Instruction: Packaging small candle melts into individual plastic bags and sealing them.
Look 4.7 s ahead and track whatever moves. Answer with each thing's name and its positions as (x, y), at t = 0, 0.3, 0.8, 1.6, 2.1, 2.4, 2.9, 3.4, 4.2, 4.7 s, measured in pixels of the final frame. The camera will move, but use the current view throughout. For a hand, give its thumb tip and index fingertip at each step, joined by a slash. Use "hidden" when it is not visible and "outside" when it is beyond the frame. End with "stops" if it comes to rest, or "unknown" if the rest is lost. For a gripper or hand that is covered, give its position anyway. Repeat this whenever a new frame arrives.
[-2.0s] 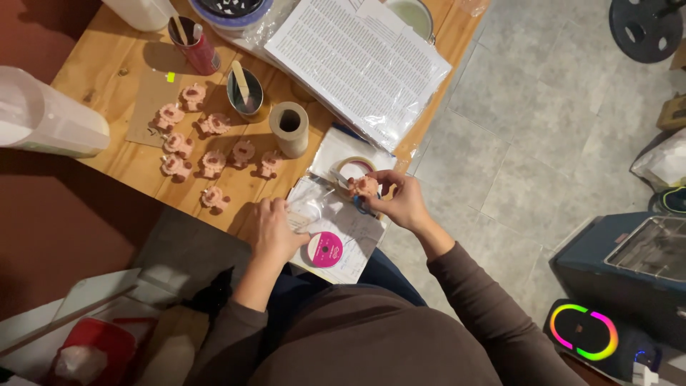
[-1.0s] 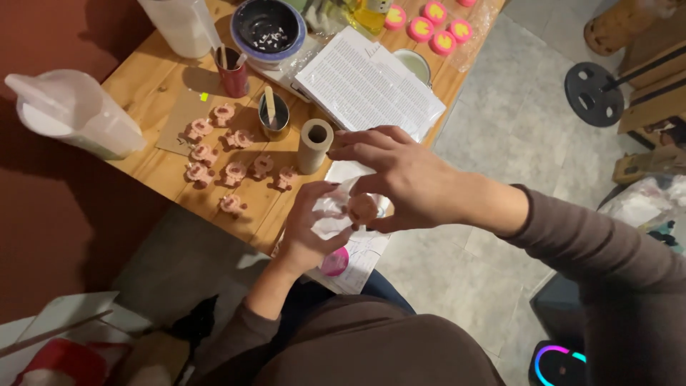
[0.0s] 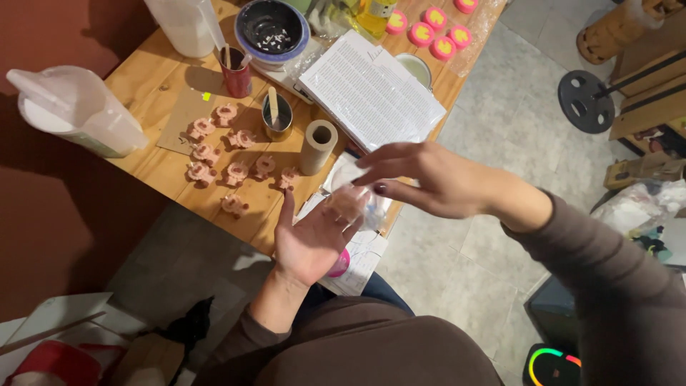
pink lion-shaped candle melt: (347, 202) (334, 197) (321, 214) (307, 225) (311, 227) (312, 226) (312, 228) (313, 226) (316, 227) (314, 222)
small clear plastic bag: (356, 204) (339, 195) (321, 206) (309, 219) (310, 221) (312, 220) (311, 222) (311, 221) (315, 221) (315, 216)
thin white ribbon piece: hidden hidden hidden hidden (333, 226) (333, 226) (333, 226) (347, 211) (327, 210) (323, 205)
left hand: (285, 189)/(348, 190) (278, 195)/(329, 180) (306, 203)/(314, 190) (296, 200)/(301, 203) (296, 201)/(303, 204) (296, 200)/(303, 203) (297, 200)/(303, 205) (301, 206)/(306, 209) (311, 208)/(312, 204) (310, 200)/(309, 202)
right hand: (378, 196)/(360, 185) (354, 196)/(350, 184) (329, 181)/(324, 172) (331, 206)/(327, 212) (371, 245)/(366, 237) (366, 243)/(366, 238) (365, 245)/(361, 237) (363, 221)/(363, 215) (345, 215)/(339, 213) (342, 210)/(336, 207)

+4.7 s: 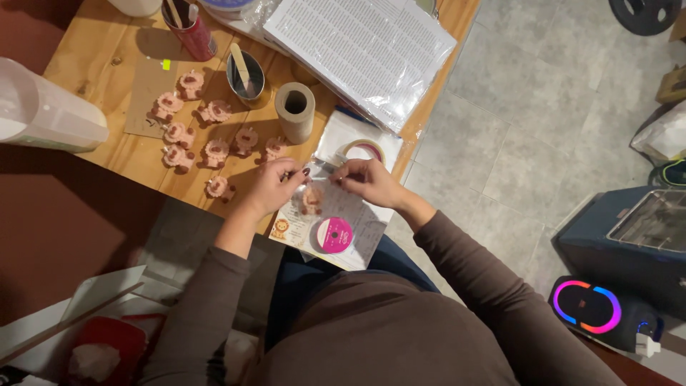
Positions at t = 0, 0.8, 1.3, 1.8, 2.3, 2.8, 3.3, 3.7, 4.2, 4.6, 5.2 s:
pink lion-shaped candle melt: (311, 199) (316, 199) (315, 198) (314, 200) (315, 203) (319, 204) (320, 204) (320, 206) (317, 200) (313, 186) (328, 194)
small clear plastic bag: (312, 193) (316, 191) (317, 191) (314, 190) (314, 194) (318, 195) (319, 195) (318, 195) (309, 199) (314, 178) (330, 186)
thin white ribbon piece: (319, 179) (323, 176) (323, 173) (313, 176) (308, 177) (315, 178) (320, 181) (319, 174) (335, 170) (330, 167) (345, 166)
left hand: (304, 176)/(304, 178) (304, 173)/(300, 169) (301, 174)/(293, 174) (290, 178)/(292, 175) (288, 189)/(280, 191) (309, 193)/(299, 174) (306, 185)/(308, 180) (301, 179)/(309, 181) (298, 183)/(308, 183) (304, 175)/(314, 174) (326, 181)/(337, 167)
right hand: (341, 184)/(334, 181) (338, 176)/(342, 171) (341, 171)/(346, 174) (340, 174)/(350, 176) (333, 173)/(340, 171) (336, 175)/(336, 175) (332, 173)/(338, 173) (336, 169)/(339, 170) (358, 152)/(364, 152) (353, 181)/(353, 167) (369, 182)/(378, 153)

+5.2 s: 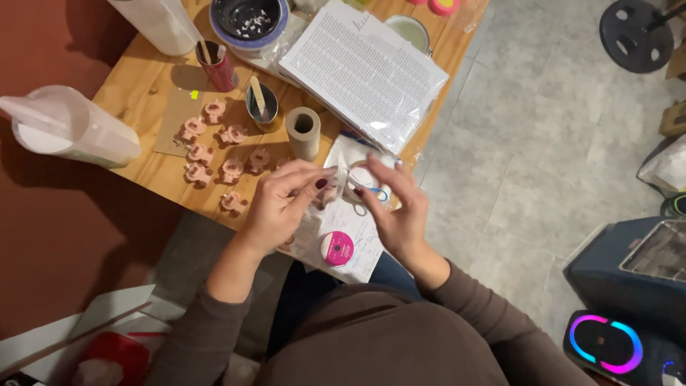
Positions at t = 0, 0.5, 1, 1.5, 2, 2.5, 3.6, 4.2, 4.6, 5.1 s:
pink lion-shaped candle melt: (325, 196) (329, 210) (339, 210) (337, 215) hidden hidden (323, 217) stops
small clear plastic bag: (327, 189) (331, 204) (337, 199) (335, 203) (318, 202) (317, 204) (323, 210) stops
thin white ribbon piece: (342, 176) (338, 182) (334, 188) (329, 197) (326, 193) (323, 188) (320, 190) (343, 180) (341, 188) (334, 188)
left hand: (323, 185)/(334, 173) (330, 199)/(341, 187) (329, 203)/(321, 182) (330, 209)/(329, 186) (318, 197)/(292, 163) (325, 204)/(298, 159) (315, 194)/(314, 190) (317, 204)/(317, 196) (318, 203)/(321, 196) (320, 204)/(324, 198)
right hand: (363, 191)/(370, 164) (345, 205)/(333, 199) (341, 202)/(334, 194) (344, 207)/(341, 197) (332, 199)/(336, 193) (332, 194)/(341, 183) (327, 188)/(327, 189) (364, 162)/(364, 160) (362, 182)/(359, 178) (349, 176)/(349, 174)

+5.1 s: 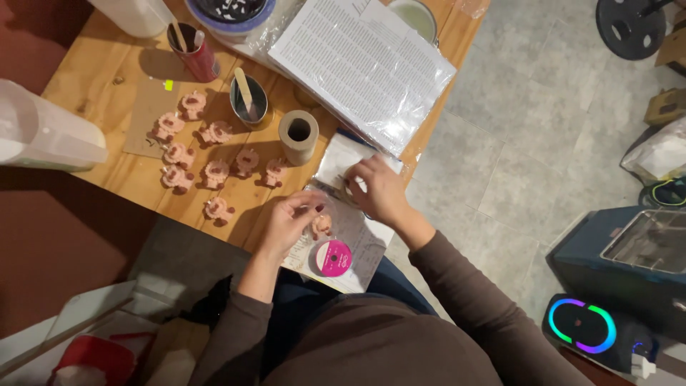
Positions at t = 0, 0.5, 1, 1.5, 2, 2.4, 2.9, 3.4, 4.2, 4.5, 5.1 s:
thin white ribbon piece: (333, 193) (323, 199) (315, 205) (321, 207) (328, 208) (327, 208) (326, 207) (327, 203) hidden hidden (320, 204)
left hand: (317, 209)/(322, 202) (321, 210)/(321, 203) (307, 207)/(304, 203) (321, 219)/(320, 218) (321, 210)/(321, 205) (325, 212)/(322, 207) (322, 211)/(319, 204) (317, 204)/(317, 200) (320, 211)/(323, 206) (322, 210)/(325, 205) (312, 204)/(313, 195)
right hand: (351, 182)/(350, 180) (339, 210)/(331, 205) (336, 207)/(335, 202) (333, 202)/(338, 203) (338, 208)/(344, 192) (327, 213)/(324, 203) (333, 203)/(333, 202) (337, 206)/(343, 194) (337, 208)/(344, 196) (335, 211)/(339, 197) (330, 208)/(323, 194)

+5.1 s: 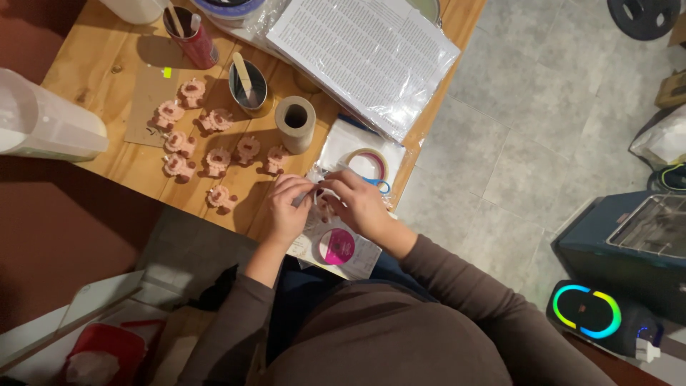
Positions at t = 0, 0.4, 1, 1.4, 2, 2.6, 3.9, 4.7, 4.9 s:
pink lion-shaped candle melt: (327, 210) (327, 211) (327, 211) (325, 212) (325, 211) (322, 204) (310, 208) stops
small clear plastic bag: (326, 206) (325, 206) (326, 206) (324, 208) (323, 207) (319, 200) (307, 202) stops
thin white ribbon piece: (318, 194) (317, 197) hidden hidden (321, 213) (307, 187) (301, 186) (305, 191) (299, 190)
left hand: (311, 194)/(312, 185) (311, 191)/(313, 184) (312, 198)/(316, 189) (313, 199)/(317, 190) (309, 199)/(306, 187) (300, 188)/(297, 184) (292, 190)/(288, 192) (279, 198)/(274, 197) (282, 196)/(272, 193)
right hand: (328, 198)/(321, 184) (330, 195)/(324, 186) (330, 193)/(329, 188) (329, 192)/(328, 188) (325, 185)/(321, 185) (313, 184)/(313, 177) (315, 183)/(316, 182) (328, 187)/(331, 186) (328, 187)/(330, 183)

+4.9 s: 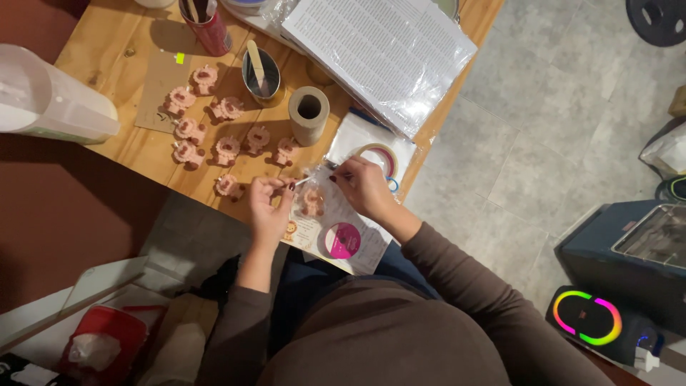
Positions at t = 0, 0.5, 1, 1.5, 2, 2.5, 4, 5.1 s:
thin white ribbon piece: (305, 180) (318, 175) (311, 174) (312, 182) (311, 181) hidden (315, 177) (317, 176)
left hand: (288, 186)/(278, 182) (315, 179)/(314, 173) (305, 176)/(305, 171) (302, 186)/(299, 176) (301, 185)/(300, 182) (314, 180)/(316, 176) (310, 178)/(311, 177) (313, 178)/(300, 169)
right hand: (336, 178)/(338, 174) (326, 178)/(325, 179) (318, 175)/(320, 170) (320, 175)/(321, 173) (321, 179)/(321, 178) (319, 180)/(325, 174) (324, 182)/(324, 178) (323, 178)/(328, 179)

